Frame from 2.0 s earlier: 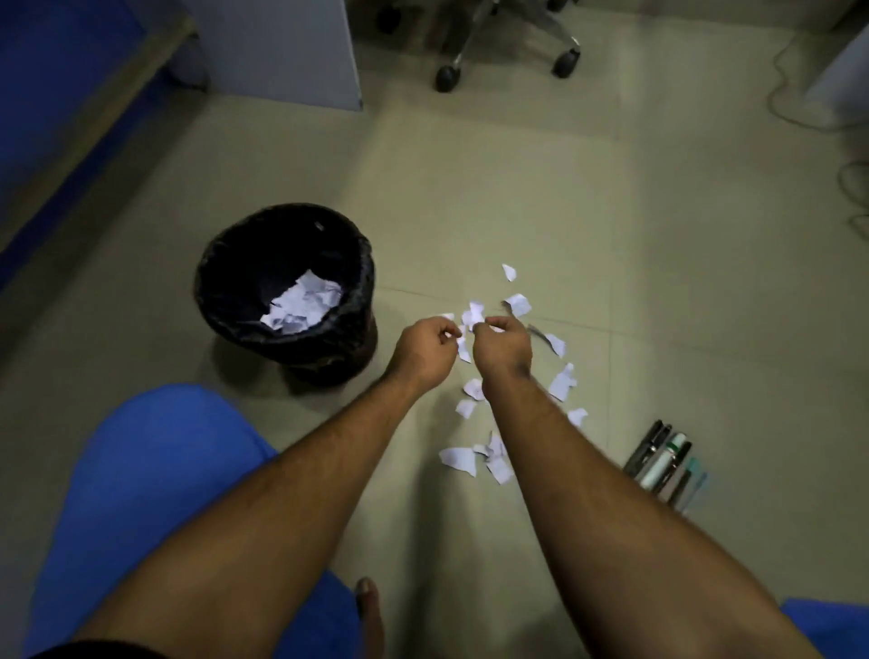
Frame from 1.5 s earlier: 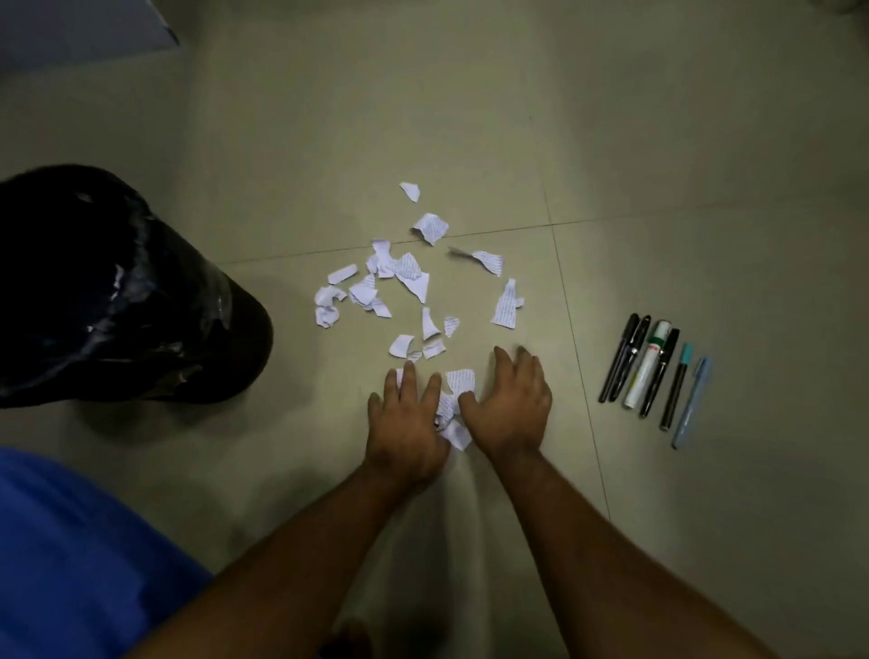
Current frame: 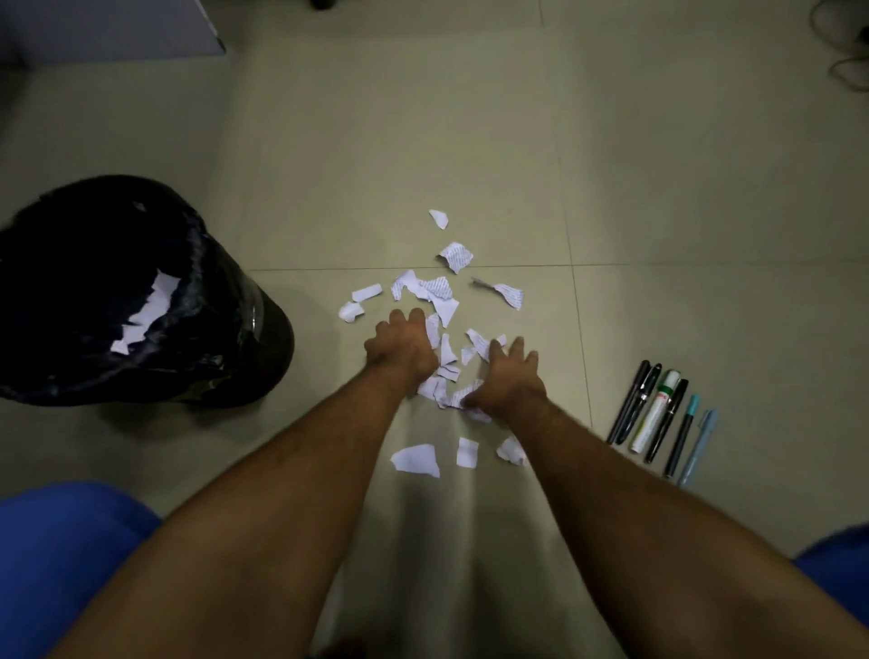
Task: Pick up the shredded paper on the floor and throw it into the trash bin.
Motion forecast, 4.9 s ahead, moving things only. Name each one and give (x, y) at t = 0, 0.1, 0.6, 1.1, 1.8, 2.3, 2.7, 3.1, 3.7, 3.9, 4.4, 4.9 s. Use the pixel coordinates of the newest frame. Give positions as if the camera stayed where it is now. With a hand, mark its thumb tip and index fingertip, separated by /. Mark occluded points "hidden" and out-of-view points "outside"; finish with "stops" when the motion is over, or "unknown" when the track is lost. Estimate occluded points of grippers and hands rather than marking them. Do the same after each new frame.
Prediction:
bunch of torn white paper: (441, 347) (442, 345) (445, 342) (454, 364) (455, 362) (464, 362) (449, 360) (458, 417) (430, 413) (382, 347) (87, 236) (70, 330)
left hand: (431, 348)/(414, 321) (430, 351)/(412, 319) (431, 392)/(418, 323) (446, 322)/(454, 296) (457, 289)/(450, 256) (455, 348)/(455, 326) (439, 351)/(423, 320) (457, 445)/(441, 375) (433, 404)/(426, 426) (384, 354)/(389, 351) (68, 233)/(78, 246) outside
right hand: (457, 402)/(496, 340) (462, 411)/(493, 344) (467, 413)/(479, 337) (460, 393)/(490, 338) (466, 386)/(510, 321) (464, 388)/(510, 322) (451, 384)/(473, 329) (473, 458)/(482, 403) (431, 427)/(424, 432) (380, 363)/(373, 361) (105, 265)/(105, 240) (31, 284)/(13, 257)

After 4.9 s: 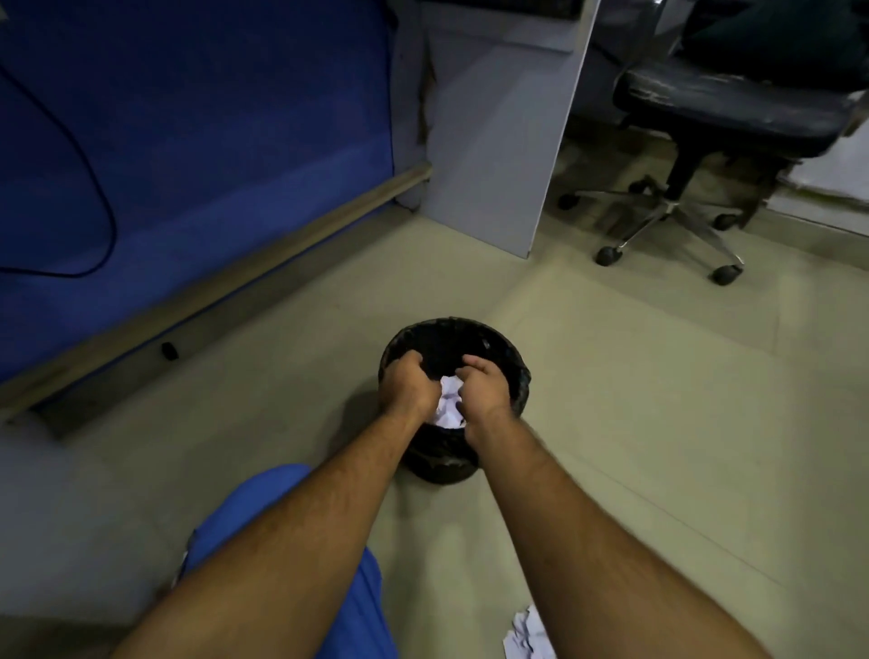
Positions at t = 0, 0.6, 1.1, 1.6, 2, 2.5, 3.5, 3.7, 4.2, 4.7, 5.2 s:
bunch of torn white paper: (530, 636) (530, 636) (555, 658) (582, 635) (580, 612) (584, 630) (596, 523) (553, 422) (462, 408) hidden hidden
left hand: (431, 381)/(426, 369) (552, 604)/(548, 581) outside/(539, 641) (589, 652)/(568, 622) (587, 564)/(612, 532) (584, 652)/(609, 595) (591, 524)/(602, 524) (544, 411)/(549, 424) (457, 375)/(454, 361) (583, 540)/(582, 525) outside/(570, 597)
right hand: (462, 376)/(460, 359) (567, 621)/(563, 624) outside outside (614, 615)/(655, 603) (569, 657)/(612, 614) (598, 536)/(596, 530) (547, 434)/(548, 432) (482, 384)/(488, 367) (597, 544)/(593, 541) outside

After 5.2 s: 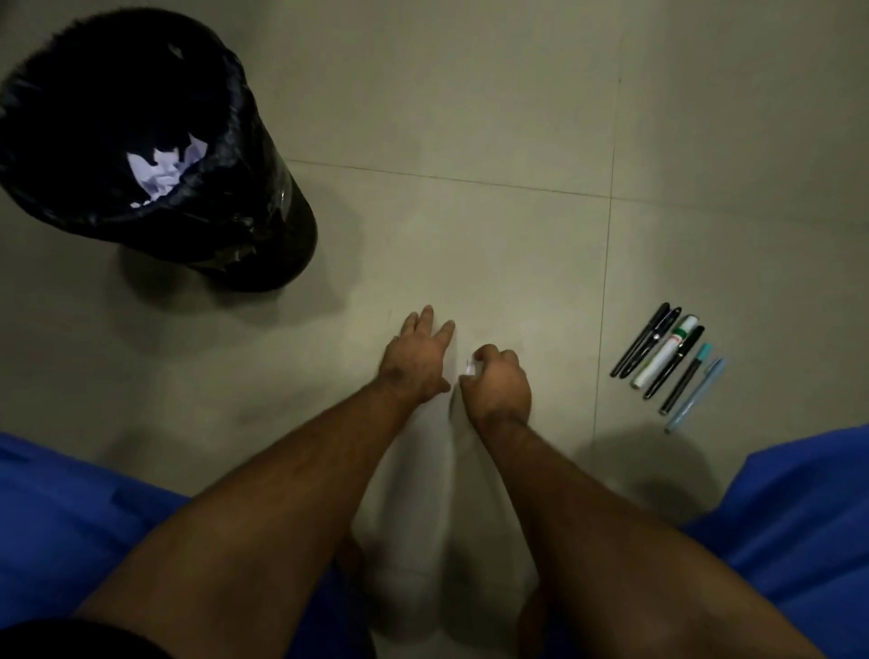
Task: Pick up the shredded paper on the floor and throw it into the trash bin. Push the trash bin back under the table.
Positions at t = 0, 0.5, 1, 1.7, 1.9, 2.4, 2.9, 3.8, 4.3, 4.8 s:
black trash bin: (156, 149) (156, 149) (156, 149) (164, 152) (127, 163) outside outside stops
small white paper scrap: (472, 367) (383, 286) (185, 108) hidden hidden hidden hidden hidden hidden hidden
left hand: (449, 386)/(446, 317) (438, 368)/(442, 317) (209, 159)/(196, 191) (155, 192)/(122, 213) (134, 216)/(88, 227) outside outside unknown
right hand: (469, 365)/(477, 357) (465, 353)/(461, 355) (227, 114)/(218, 103) (185, 166)/(217, 113) (146, 162)/(180, 109) outside outside unknown

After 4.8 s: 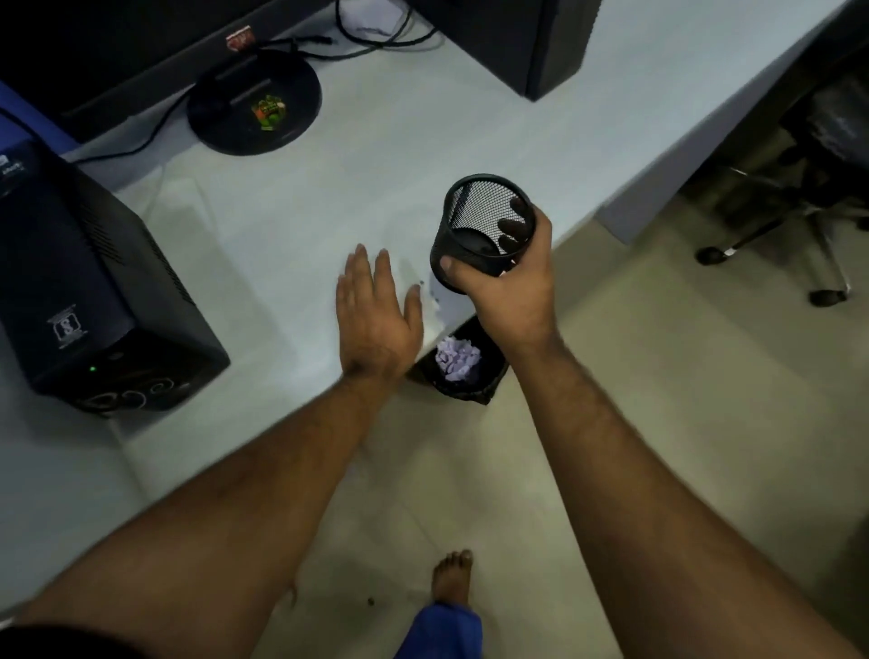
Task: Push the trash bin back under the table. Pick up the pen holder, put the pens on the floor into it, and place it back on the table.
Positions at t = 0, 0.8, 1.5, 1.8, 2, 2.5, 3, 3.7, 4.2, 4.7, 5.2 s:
black mesh pen holder: (482, 231) outside (716, 658) (719, 658) outside (716, 655) outside outside outside outside outside
black pen: (663, 608) (663, 608) (663, 608) (659, 603) (662, 599) (727, 607) outside (728, 658) outside outside outside
black pen with silver trim: (662, 622) (662, 622) (662, 622) (662, 622) (662, 622) (662, 622) (662, 622) (744, 640) outside outside outside
white and green marker: (664, 634) (664, 634) (664, 634) (664, 634) (664, 634) (664, 634) (664, 634) (664, 634) (674, 635) (741, 643) outside
left hand: (412, 288)/(381, 260) (663, 608)/(658, 596) (668, 612)/(662, 608) (667, 611)/(661, 601) (669, 613)/(663, 600) (733, 615)/(733, 613) (686, 623)/(686, 618) (742, 639)/(739, 635) (674, 637)/(668, 625) (738, 642)/(737, 640) (714, 648)/(722, 649)
right hand: (443, 258)/(509, 205) (698, 652)/outside (694, 634)/outside (698, 636)/outside (696, 639)/outside (689, 640)/(731, 656) (700, 654)/outside (694, 652)/outside outside (697, 658)/outside outside

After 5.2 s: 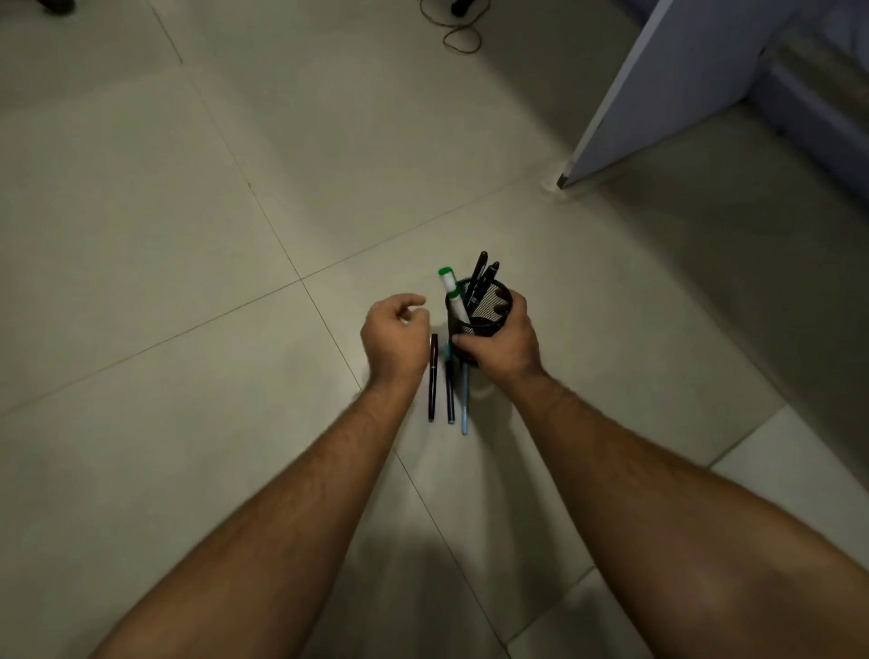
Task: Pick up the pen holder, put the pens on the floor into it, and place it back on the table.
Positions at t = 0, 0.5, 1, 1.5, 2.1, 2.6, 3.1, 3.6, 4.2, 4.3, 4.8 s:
black mesh pen holder: (479, 315) (499, 328) (524, 333) (528, 335) (502, 339) (497, 341) (461, 330) (419, 314) outside hidden hidden
black pen: (475, 279) (502, 289) (522, 294) (530, 297) (504, 299) (488, 301) (456, 293) (410, 276) outside hidden hidden
black pen with silver trim: (483, 288) (510, 301) (535, 302) (541, 305) (514, 308) (499, 309) (466, 302) (420, 281) hidden hidden hidden
white and green marker: (455, 299) (490, 307) (512, 297) (522, 308) (495, 310) (480, 304) (445, 302) (395, 279) hidden hidden hidden
black pen: (433, 378) (428, 341) (515, 314) (514, 328) (488, 331) (476, 346) (440, 330) (348, 214) hidden hidden hidden
black pen with teal cap: (449, 385) (449, 385) (449, 385) (449, 385) (449, 385) (421, 375) (395, 366) (374, 263) hidden hidden hidden
light blue pen: (464, 395) (464, 395) (464, 395) (464, 395) (434, 353) (478, 311) (456, 319) (416, 307) hidden hidden hidden
left hand: (421, 314)/(426, 301) (435, 340)/(426, 341) (500, 317)/(490, 318) (462, 378)/(450, 367) (438, 372)/(419, 369) (479, 311)/(471, 308) (396, 375)/(383, 375) (386, 272)/(381, 272) unknown
right hand: (452, 339)/(493, 294) (473, 351)/(515, 307) (498, 355)/(536, 315) (506, 356)/(544, 318) (481, 360)/(518, 321) (475, 362)/(506, 317) (446, 355)/(475, 309) (402, 342)/(432, 291) outside unknown

